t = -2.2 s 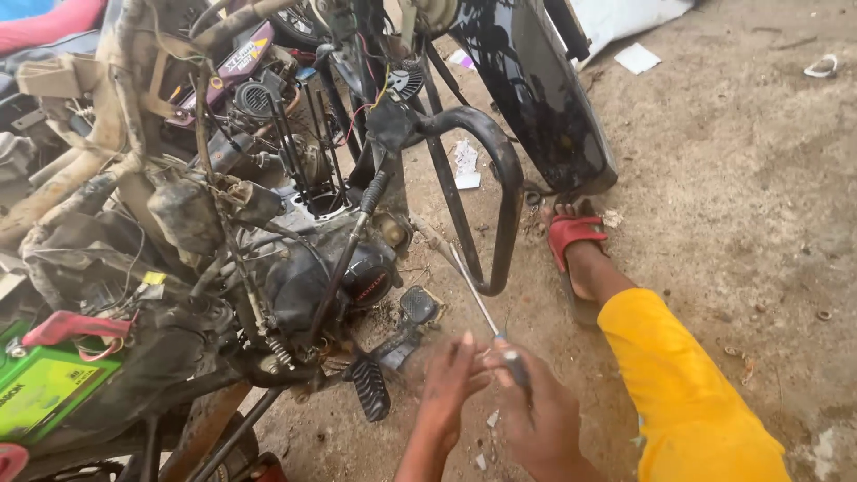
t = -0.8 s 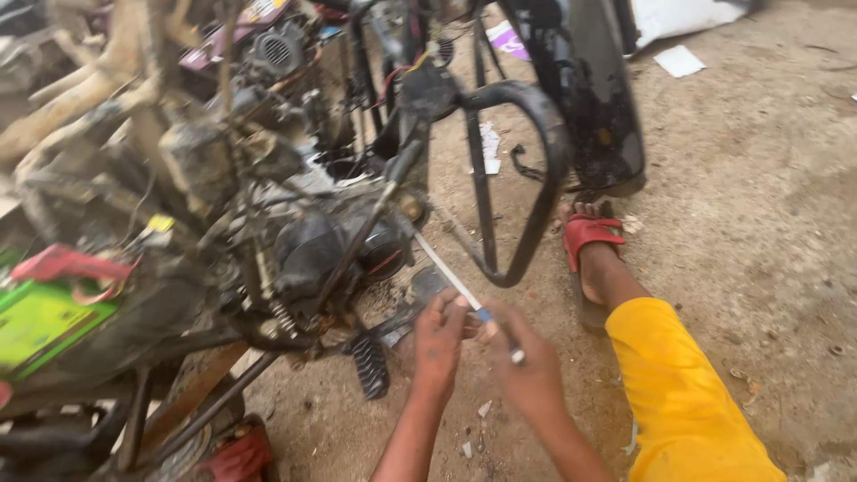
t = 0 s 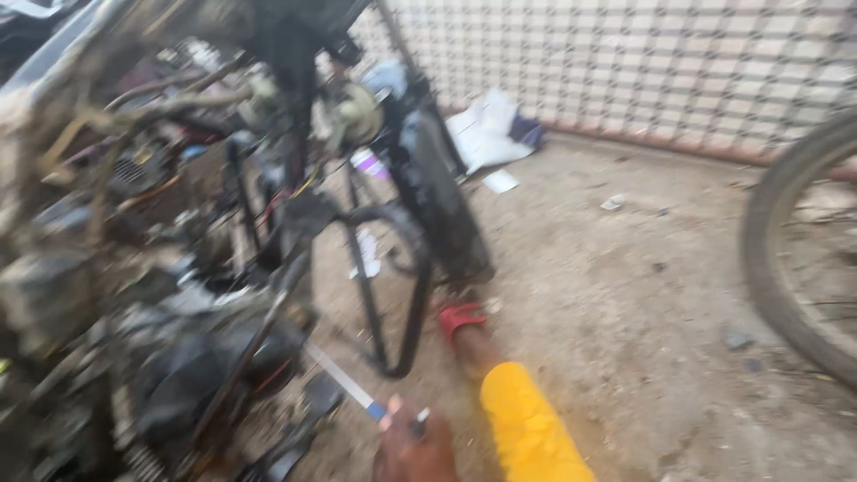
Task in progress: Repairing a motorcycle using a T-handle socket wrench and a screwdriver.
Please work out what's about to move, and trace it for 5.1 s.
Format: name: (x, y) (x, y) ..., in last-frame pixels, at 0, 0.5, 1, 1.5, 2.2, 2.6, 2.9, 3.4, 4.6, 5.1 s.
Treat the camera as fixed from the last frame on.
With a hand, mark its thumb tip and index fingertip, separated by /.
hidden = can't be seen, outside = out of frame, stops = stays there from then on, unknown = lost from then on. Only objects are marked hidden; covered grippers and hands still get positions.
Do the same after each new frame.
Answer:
T-handle socket wrench with blue grip: (362, 396) (381, 401) (383, 403) (397, 401) (371, 393) (372, 394) (364, 395) (367, 397) (367, 391) (381, 388)
left hand: (417, 413)/(403, 401) (416, 437)/(419, 421) (414, 430)/(421, 448) (420, 430)/(436, 462) (421, 452)/(441, 451) (425, 454)/(444, 445) (425, 449)/(437, 431) (413, 446)/(439, 427) (430, 463)/(393, 408) (391, 396)/(417, 402)
right hand: (393, 409)/(384, 412) (417, 417)/(423, 403) (423, 423)/(433, 415) (433, 421)/(427, 396) (399, 420)/(384, 396) (400, 420)/(385, 396) (404, 454)/(376, 400) (406, 460)/(376, 400) (401, 424)/(387, 390) (428, 409)/(448, 372)

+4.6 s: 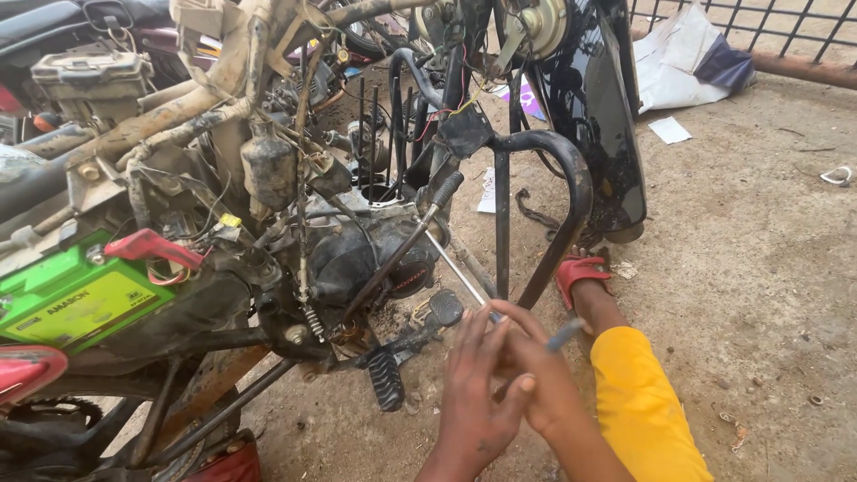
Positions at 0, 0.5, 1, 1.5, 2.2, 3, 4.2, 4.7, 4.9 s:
T-handle socket wrench with blue grip: (479, 300) (491, 302) (486, 303) (482, 298) (489, 307) (465, 300) (438, 322) (428, 319) (429, 316)
left hand: (530, 376)/(503, 320) (499, 311)/(522, 324) (463, 316)/(510, 317) (417, 325)/(450, 290) (460, 287)/(463, 245) (470, 335)/(483, 314) (429, 333)/(450, 314) (421, 317)/(469, 302) (402, 327)/(441, 302)
right hand: (504, 338)/(496, 305) (535, 330)/(559, 305) (503, 353)/(523, 320) (501, 333)/(523, 356) (515, 331)/(528, 352) (515, 353)/(525, 347) (463, 373)/(480, 370) (451, 365)/(463, 344) (448, 354)/(464, 346)

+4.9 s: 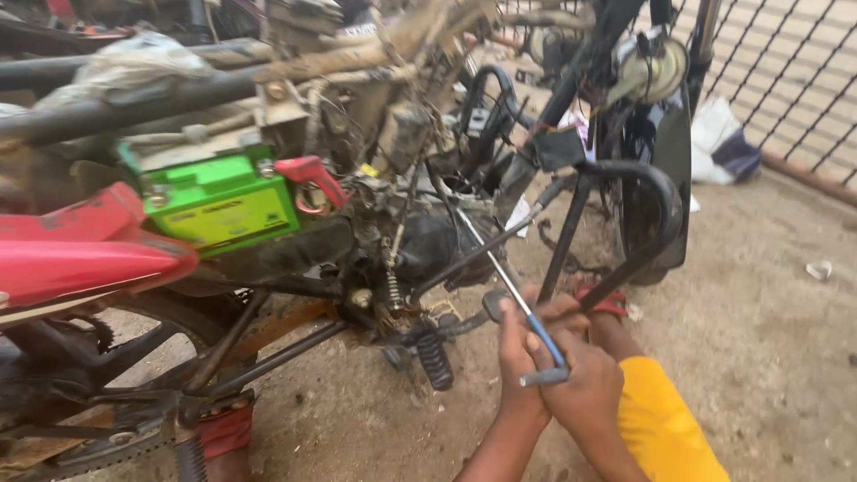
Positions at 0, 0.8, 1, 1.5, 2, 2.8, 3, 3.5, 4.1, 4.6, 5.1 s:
T-handle socket wrench with blue grip: (521, 303) (543, 304) (554, 303) (567, 335) (549, 333) (554, 330) (554, 325) (541, 333) (545, 327) (543, 330) (539, 333)
left hand: (504, 306)/(536, 291) (545, 327)/(563, 383) (537, 345)/(574, 367) (598, 371)/(594, 370) (570, 369)/(564, 365) (572, 368)/(553, 359) (567, 374)/(545, 358) (558, 370)/(570, 381) (552, 369)/(537, 358) (572, 369)/(542, 359) (573, 370)/(539, 366)
right hand: (532, 341)/(544, 338) (556, 354)/(566, 355) (566, 369)/(578, 360) (583, 379)/(577, 377) (565, 373)/(561, 374) (575, 372)/(576, 358) (570, 353)/(559, 368) (562, 351)/(572, 345) (577, 378)/(586, 341) (569, 369)/(575, 372) (569, 370)/(567, 376)

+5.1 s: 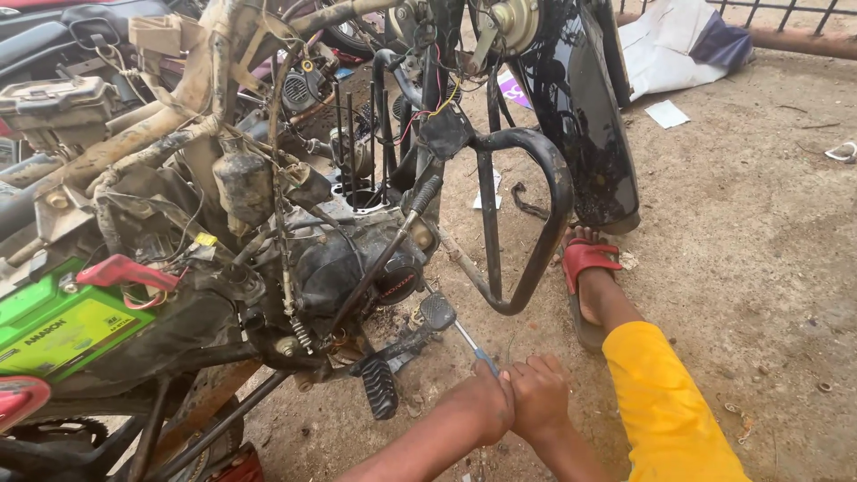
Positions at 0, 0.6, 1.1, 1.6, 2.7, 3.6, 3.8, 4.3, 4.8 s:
T-handle socket wrench with blue grip: (469, 339) (470, 340) (470, 336) (532, 410) (387, 377) (374, 336) (376, 336) (382, 358) (385, 365)
left hand: (504, 373)/(479, 371) (506, 375)/(479, 369) (493, 399)/(472, 387) outside/(399, 471) (311, 435)/(307, 420) (307, 374)/(298, 365) (310, 379)/(305, 367) (316, 382)/(313, 369) (321, 382)/(317, 353)
right hand: (504, 372)/(505, 378) (506, 373)/(507, 383) (502, 379)/(506, 375) (561, 281)/(572, 277) (450, 355)/(467, 348) (432, 325)/(421, 305) (423, 316)/(420, 295) (430, 350)/(421, 325) (430, 361)/(427, 331)

